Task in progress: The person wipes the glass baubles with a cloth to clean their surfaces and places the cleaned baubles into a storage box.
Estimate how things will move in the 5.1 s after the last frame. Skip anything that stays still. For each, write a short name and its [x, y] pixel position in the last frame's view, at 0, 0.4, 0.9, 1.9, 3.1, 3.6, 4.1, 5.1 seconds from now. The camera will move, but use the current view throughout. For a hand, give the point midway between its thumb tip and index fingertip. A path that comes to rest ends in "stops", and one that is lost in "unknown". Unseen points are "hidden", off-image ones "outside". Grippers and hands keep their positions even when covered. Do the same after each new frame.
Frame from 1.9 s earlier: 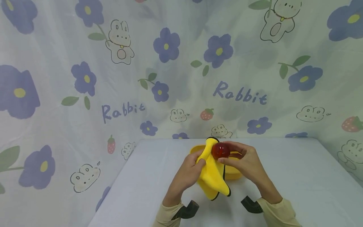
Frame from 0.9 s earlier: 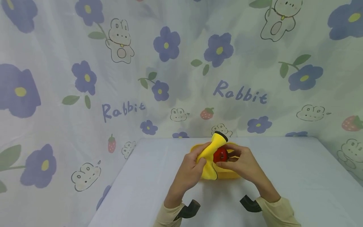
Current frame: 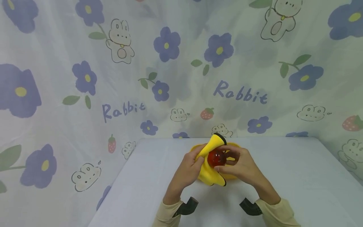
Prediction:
red glass bauble: [217, 158] [218, 155] [221, 152] [222, 152] [214, 162] [213, 161] [214, 159] [218, 150]
left hand: [202, 151] [204, 156] [204, 159] [201, 154] [201, 152] [200, 150] [200, 151] [201, 157]
right hand: [210, 159] [212, 155] [215, 152] [216, 153] [208, 163] [207, 162] [209, 160] [214, 151]

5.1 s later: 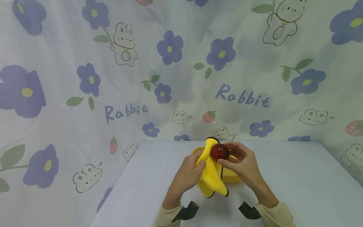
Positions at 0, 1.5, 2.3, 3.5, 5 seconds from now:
red glass bauble: [220, 153] [216, 164] [219, 157] [223, 153] [215, 162]
yellow cloth with black trim: [211, 168] [208, 158] [210, 166] [210, 165] [204, 163]
right hand: [216, 153] [208, 166] [212, 158] [217, 155] [210, 163]

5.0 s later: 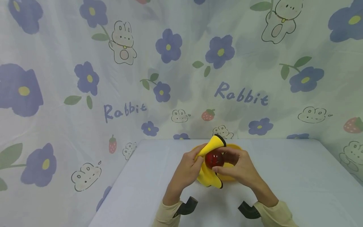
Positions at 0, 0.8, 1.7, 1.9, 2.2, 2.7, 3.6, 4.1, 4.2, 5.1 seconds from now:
red glass bauble: [214, 160] [220, 151] [223, 150] [222, 152] [221, 155] [216, 161] [219, 153] [222, 150] [222, 150] [220, 156]
yellow cloth with black trim: [204, 161] [211, 165] [211, 164] [210, 161] [211, 157] [209, 157] [211, 167] [211, 167] [211, 166] [209, 157]
left hand: [201, 151] [204, 155] [204, 155] [204, 155] [205, 154] [204, 154] [205, 158] [204, 160] [204, 161] [204, 154]
right hand: [209, 161] [215, 152] [217, 151] [216, 153] [214, 157] [209, 164] [213, 154] [216, 151] [216, 151] [213, 158]

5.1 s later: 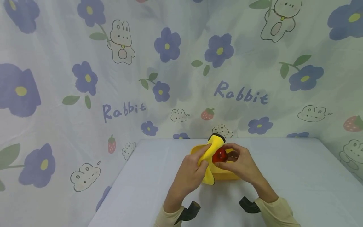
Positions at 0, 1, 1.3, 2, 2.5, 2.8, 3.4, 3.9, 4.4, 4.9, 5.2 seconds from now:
red glass bauble: [220, 156] [214, 159] [217, 154] [220, 150] [221, 150] [219, 154] [213, 162] [213, 158] [219, 150] stops
yellow cloth with black trim: [208, 156] [203, 161] [208, 164] [209, 165] [208, 161] [209, 156] [206, 156] [202, 161] [209, 163] [209, 162] [208, 159]
right hand: [213, 158] [209, 161] [212, 155] [215, 150] [214, 151] [212, 156] [205, 163] [208, 159] [214, 151] stops

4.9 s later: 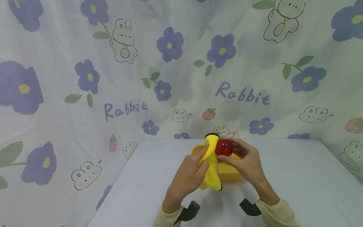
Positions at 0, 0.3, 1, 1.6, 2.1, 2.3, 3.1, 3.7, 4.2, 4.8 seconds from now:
red glass bauble: [224, 148] [223, 150] [217, 160] [219, 155] [225, 150] [225, 149] [219, 159] [214, 162] [219, 153] [222, 149]
yellow cloth with black trim: [211, 161] [211, 159] [210, 155] [209, 163] [213, 164] [212, 162] [212, 153] [205, 159] [209, 163] [209, 162]
right hand: [218, 148] [216, 150] [209, 163] [212, 156] [218, 150] [219, 149] [211, 160] [208, 163] [214, 154] [218, 149]

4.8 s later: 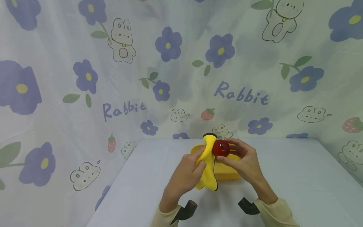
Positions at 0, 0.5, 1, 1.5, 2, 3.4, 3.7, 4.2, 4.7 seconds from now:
red glass bauble: [221, 149] [219, 152] [214, 159] [214, 157] [218, 150] [215, 159] [217, 154] [222, 149] [222, 147]
right hand: [217, 149] [213, 153] [207, 162] [209, 158] [214, 151] [210, 159] [212, 155] [218, 150] [218, 148]

